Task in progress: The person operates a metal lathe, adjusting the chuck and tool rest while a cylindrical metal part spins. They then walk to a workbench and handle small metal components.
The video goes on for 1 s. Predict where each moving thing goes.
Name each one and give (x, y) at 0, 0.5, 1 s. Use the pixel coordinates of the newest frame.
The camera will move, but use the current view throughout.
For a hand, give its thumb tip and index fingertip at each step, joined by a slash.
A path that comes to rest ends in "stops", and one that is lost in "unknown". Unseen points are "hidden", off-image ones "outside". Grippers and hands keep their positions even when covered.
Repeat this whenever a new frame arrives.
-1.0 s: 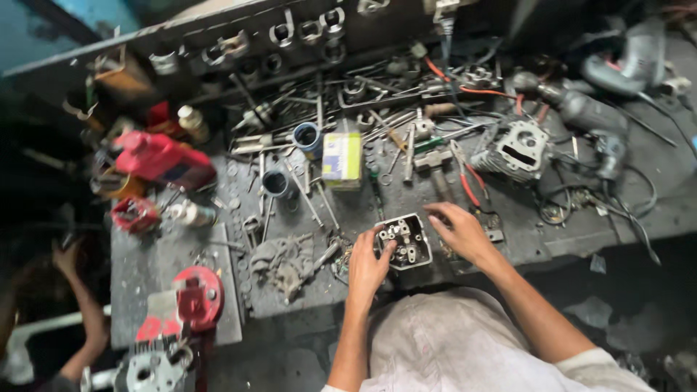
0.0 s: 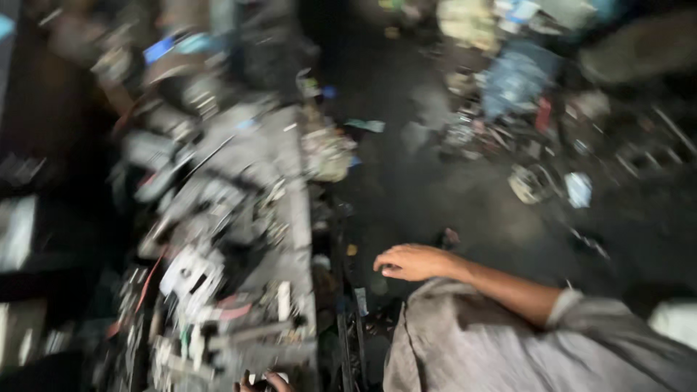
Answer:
small square metal cylinder head: (265, 382) (421, 201) hidden
left hand: (268, 359)/(242, 365) (433, 199)/(416, 178) (447, 194)/(445, 185)
right hand: (385, 276)/(379, 270) (507, 191)/(501, 184) (497, 205)/(501, 199)

